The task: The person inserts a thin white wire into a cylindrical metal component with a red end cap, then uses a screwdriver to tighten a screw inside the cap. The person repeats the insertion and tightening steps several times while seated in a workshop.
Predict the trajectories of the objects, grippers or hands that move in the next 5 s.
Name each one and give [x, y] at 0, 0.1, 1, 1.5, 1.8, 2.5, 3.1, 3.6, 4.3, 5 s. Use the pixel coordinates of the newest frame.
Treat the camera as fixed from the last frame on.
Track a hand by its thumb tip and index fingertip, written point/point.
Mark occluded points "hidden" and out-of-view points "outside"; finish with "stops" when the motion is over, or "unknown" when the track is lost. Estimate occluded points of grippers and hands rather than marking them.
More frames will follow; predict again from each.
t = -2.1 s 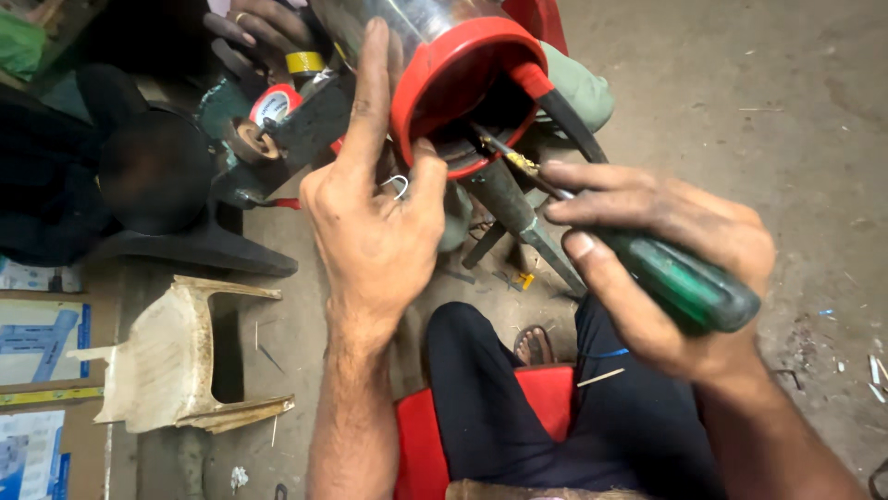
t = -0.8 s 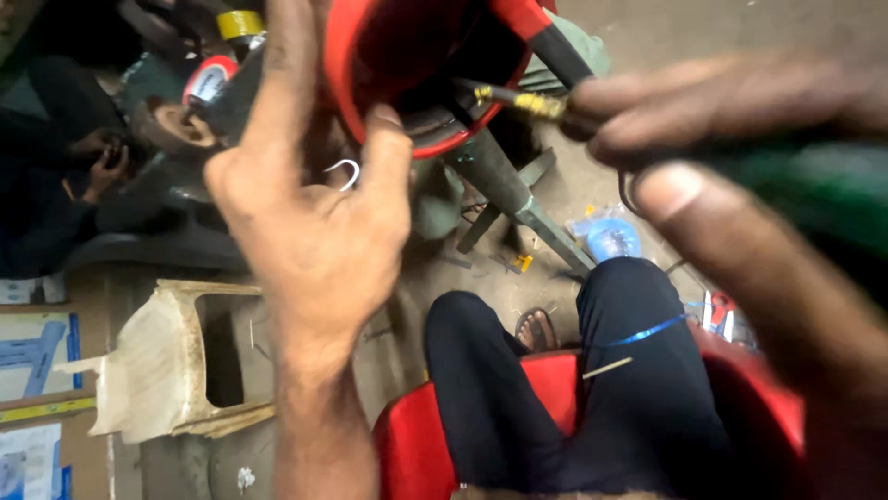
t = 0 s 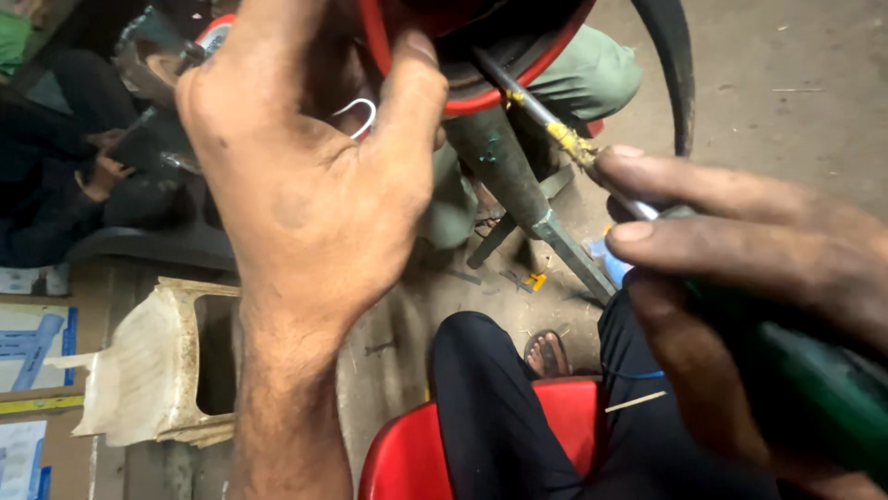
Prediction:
green-handled screwdriver: [721, 285] [715, 283] [684, 301] [636, 239] [603, 217] [624, 216] [742, 131] [772, 78] [708, 134] [854, 221]
thin white wire: [359, 112] [360, 114] [367, 120] [378, 113] [377, 116] [362, 120] [334, 98] [336, 101] [331, 105] [340, 104]
metal cylinder with red end cap: [451, 28] [459, 35] outside outside outside outside outside outside outside outside
left hand: [393, 68]/[384, 23] [391, 67]/[386, 27] [400, 54]/outside [426, 41]/outside [417, 50]/outside [399, 45]/outside [365, 56]/outside [364, 59]/outside [368, 51]/outside [373, 51]/outside
right hand: [617, 243]/[612, 197] [612, 265]/[599, 204] [630, 272]/[629, 238] [606, 230]/[599, 193] [589, 229]/[579, 199] [582, 205]/[564, 157] [654, 98]/[598, 45] [650, 68]/[604, 9] [653, 161]/[610, 105] [746, 210]/[720, 166]

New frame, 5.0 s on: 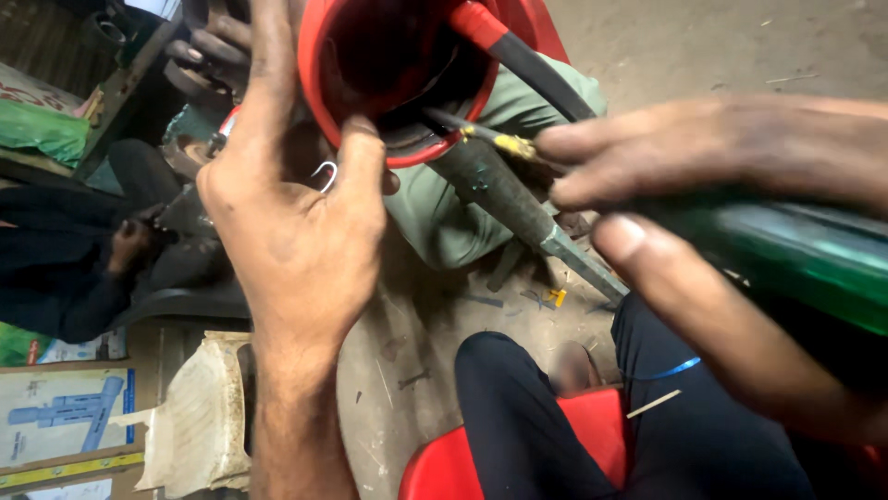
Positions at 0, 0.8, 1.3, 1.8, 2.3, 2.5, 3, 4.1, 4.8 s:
green-handled screwdriver: [687, 215] [644, 251] [648, 199] [629, 246] [609, 262] [619, 212] [795, 378] [610, 408] [600, 410]
thin white wire: [326, 174] [327, 172] [329, 171] [327, 173] [329, 174] [334, 175] [223, 287] [189, 242] [224, 281]
metal cylinder with red end cap: [382, 42] [389, 71] [396, 105] [396, 96] [394, 90] [398, 91] outside [404, 140] outside
left hand: [348, 130]/outside [345, 135]/[301, 38] [346, 137]/[347, 93] [345, 139]/[343, 77] [347, 138]/[335, 73] [355, 129]/[330, 84] [409, 216]/[403, 100] [359, 173]/[368, 129] [409, 194]/[366, 159]
right hand: [620, 215]/[586, 187] [596, 231]/[581, 220] [600, 203]/[566, 172] [592, 239]/[571, 214] [560, 248]/[542, 224] [575, 226]/[547, 192] [729, 326]/[731, 322] [592, 424]/[590, 409] [590, 426]/[578, 405]

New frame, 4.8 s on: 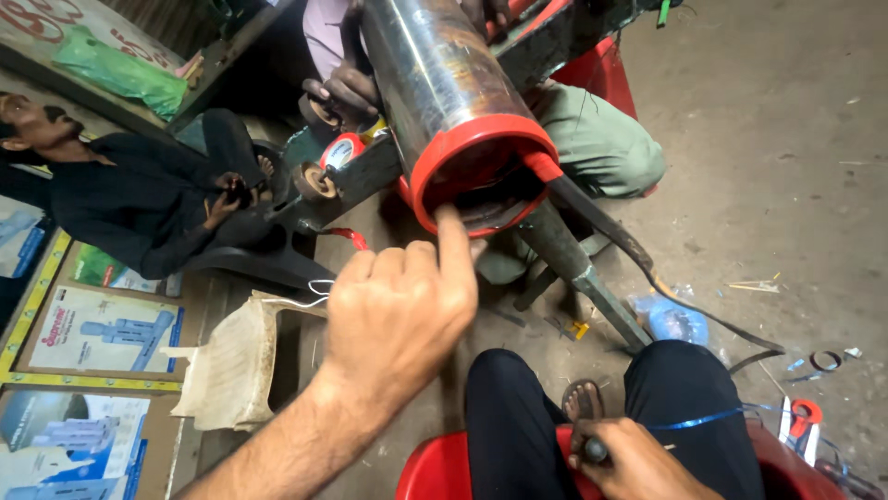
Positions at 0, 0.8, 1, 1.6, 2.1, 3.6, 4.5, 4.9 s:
green-handled screwdriver: [594, 450] [591, 459] [591, 457] [592, 458] [591, 460] [557, 446] [551, 461] [551, 461]
thin white wire: [316, 292] [315, 293] [321, 286] [326, 338] [337, 291] hidden [400, 291] [391, 260]
metal cylinder with red end cap: [447, 86] [443, 77] [439, 71] [438, 75] [437, 70] [434, 63] [437, 64] [423, 55]
left hand: [465, 248]/[437, 215] [455, 242]/[432, 207] [435, 274]/[443, 204] [485, 257]/[437, 208] [452, 256]/[445, 200] [520, 223]/[530, 182] [520, 248]/[525, 192] [517, 244]/[517, 218]
right hand: [581, 462]/[574, 440] [565, 470]/[566, 444] [560, 469]/[555, 448] [559, 469]/[555, 448] [559, 469]/[555, 446] [582, 468]/[587, 452] [580, 393]/[581, 388] [593, 389]/[590, 379]

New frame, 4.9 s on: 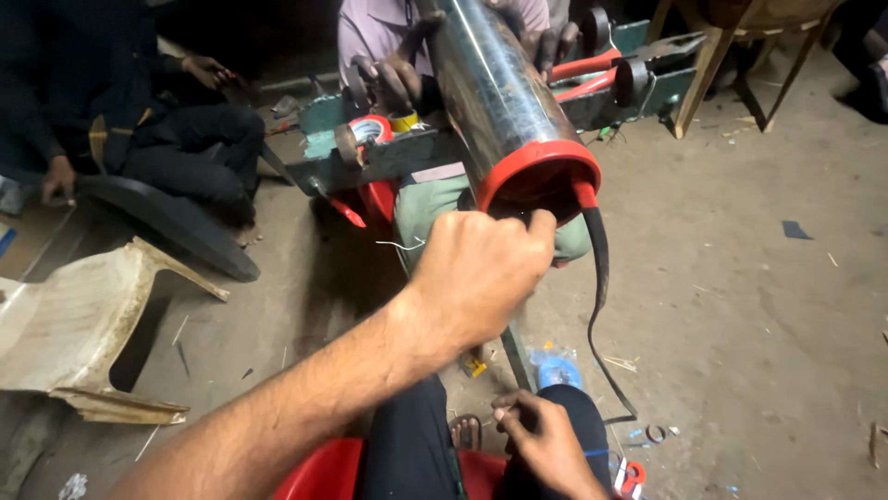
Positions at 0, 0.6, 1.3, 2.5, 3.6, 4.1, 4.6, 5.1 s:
thin white wire: [405, 244] [455, 266] hidden [448, 219] [473, 221] [469, 222] [464, 224] [460, 225]
metal cylinder with red end cap: [499, 97] [500, 97] [503, 106] [505, 110] [522, 146] [552, 172] [523, 143] [510, 131]
left hand: [514, 264]/[524, 244] [509, 253]/[443, 171] [515, 203]/[442, 121] [491, 206]/[454, 129] [509, 215]/[464, 126] [538, 196]/[498, 150] [515, 209]/[459, 123] [509, 216]/[460, 124]
right hand: [501, 413]/[499, 404] [531, 274]/[532, 207] [538, 268]/[542, 179] [487, 301]/[532, 202] [474, 300]/[545, 195] [503, 288]/[559, 192] [500, 285]/[545, 200] [474, 293]/[533, 190]

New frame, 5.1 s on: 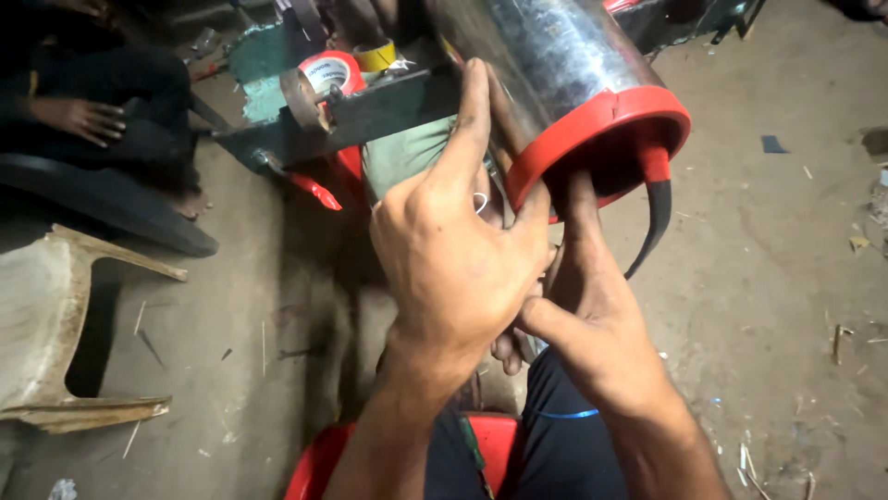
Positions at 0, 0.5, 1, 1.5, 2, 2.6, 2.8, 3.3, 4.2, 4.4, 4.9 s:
thin white wire: [480, 201] [453, 211] [485, 385] [499, 351] [525, 380] [519, 370] [526, 368] [557, 355] [562, 321] [560, 325] [449, 320]
left hand: [544, 184]/[474, 54] [541, 188]/[464, 69] [354, 286]/[476, 245] [466, 306]/[481, 310] [498, 297]/[505, 343] [540, 295]/[521, 338] [536, 292]/[520, 319] [543, 283]/[516, 325] [531, 275]/[546, 305] [514, 289]/[542, 280] [406, 227]/[422, 224]
right hand: [513, 298]/[568, 142] [548, 306]/[582, 190] [512, 472]/[513, 359] [556, 397]/[558, 379] [584, 381]/[559, 343] [572, 406]/[516, 382] [578, 423]/[537, 399] [597, 417]/[600, 400] [620, 410]/[600, 373] [633, 417]/[610, 389] [567, 363]/[553, 209]

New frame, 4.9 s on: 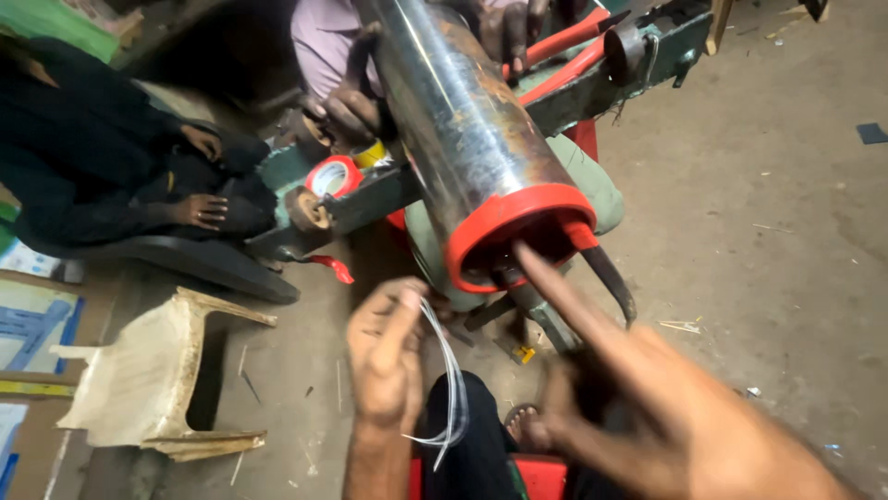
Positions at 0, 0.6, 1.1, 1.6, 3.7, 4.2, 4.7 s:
thin white wire: [452, 375] [498, 103] [514, 113] [508, 115] hidden hidden hidden
metal cylinder with red end cap: [465, 125] [461, 137] [443, 147] [424, 142] hidden hidden hidden
left hand: [408, 293]/[425, 288] [523, 22]/[533, 38] [515, 34]/[524, 37] [507, 32]/[514, 29] unknown
right hand: [539, 423]/[518, 276] [446, 313]/[489, 324] [414, 308]/[459, 315] [397, 296]/[436, 313] unknown

